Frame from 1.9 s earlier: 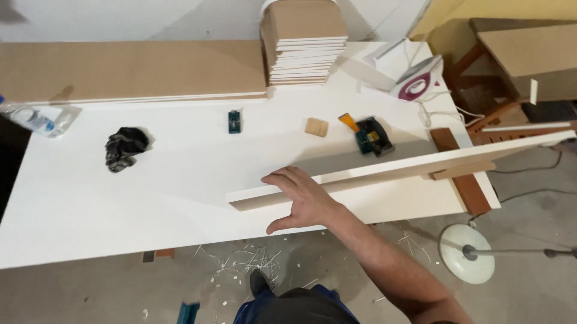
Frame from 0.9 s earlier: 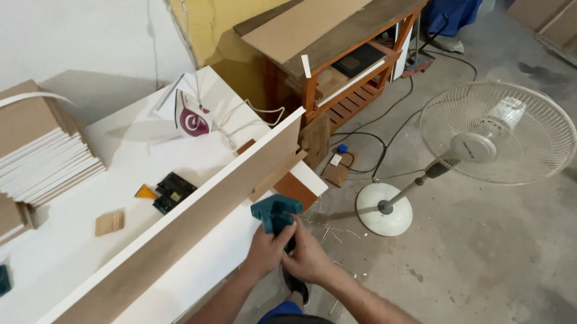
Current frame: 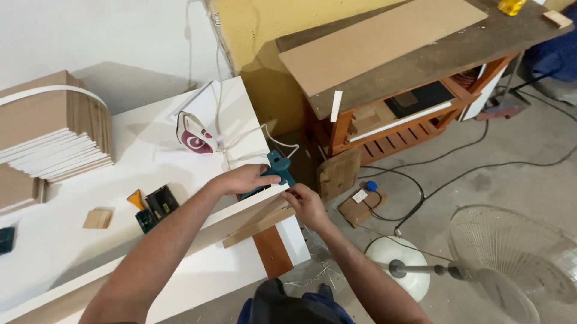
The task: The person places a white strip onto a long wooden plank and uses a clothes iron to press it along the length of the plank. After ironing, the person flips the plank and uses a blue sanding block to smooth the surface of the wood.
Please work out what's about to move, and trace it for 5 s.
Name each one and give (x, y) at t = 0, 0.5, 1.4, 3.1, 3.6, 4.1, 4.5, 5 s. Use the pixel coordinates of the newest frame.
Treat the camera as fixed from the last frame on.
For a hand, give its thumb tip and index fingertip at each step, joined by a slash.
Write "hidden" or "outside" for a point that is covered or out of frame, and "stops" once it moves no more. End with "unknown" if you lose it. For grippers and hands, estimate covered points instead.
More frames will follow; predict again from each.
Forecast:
long wooden plank with white edge: (149, 263) (149, 263) (149, 263) (149, 263) (149, 263) (149, 263) (42, 318) (11, 316)
teal end cutter with round knob: (273, 173) (280, 191) (289, 181) (2, 213) (97, 181) (92, 195) stops
left hand: (286, 177)/(271, 175) (273, 205)/(266, 192) (283, 201)/(274, 182) unknown
right hand: (282, 194)/(285, 192) (286, 195)/(285, 195) (305, 170)/(294, 186) (37, 227)/(51, 201) (109, 195)/(120, 185) (95, 185)/(111, 178) (234, 240)/(218, 210) (201, 228)/(205, 221)

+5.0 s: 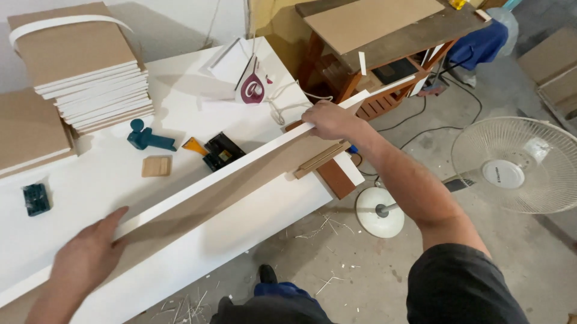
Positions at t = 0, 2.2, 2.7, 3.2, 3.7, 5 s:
long wooden plank with white edge: (198, 198) (156, 261) (162, 279) (173, 272) (180, 260) (194, 246)
cross-shaped wooden plank stand: (322, 160) (311, 146) (297, 129) stops
teal rectangular edge trimmer block: (214, 162) (214, 162) (214, 162) (202, 163) (211, 219) outside
left hand: (123, 242)/(122, 210) (174, 308)/(162, 292) (189, 316)/(179, 280) (174, 304)/(159, 280) (39, 319)/(9, 284) outside
right hand: (309, 136)/(314, 128) (325, 178)/(333, 162) (301, 151)/(305, 140) (204, 170)/(208, 157) (217, 217)/(212, 216) outside

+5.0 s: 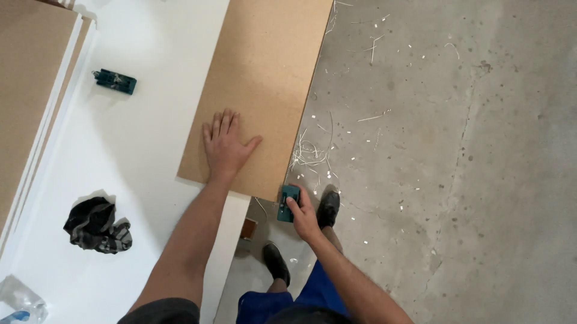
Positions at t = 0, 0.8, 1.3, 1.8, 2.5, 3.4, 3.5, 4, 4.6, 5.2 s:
teal rectangular edge trimmer block: (288, 203) (290, 164) (321, 49) (322, 31) outside outside outside (390, 116) (285, 212) (279, 207)
left hand: (260, 136)/(237, 113) (260, 135)/(236, 113) (254, 141)/(233, 115) (252, 95)/(238, 81) outside outside outside (267, 100)/(250, 79) (269, 130)/(250, 107) (270, 129)/(251, 105)
right hand: (290, 196)/(291, 184) (293, 158)/(298, 145) (317, 48)/(319, 47) (319, 41)/(319, 41) outside outside outside/(418, 0) (387, 116)/(388, 112) (285, 204)/(287, 193) (277, 201)/(284, 187)

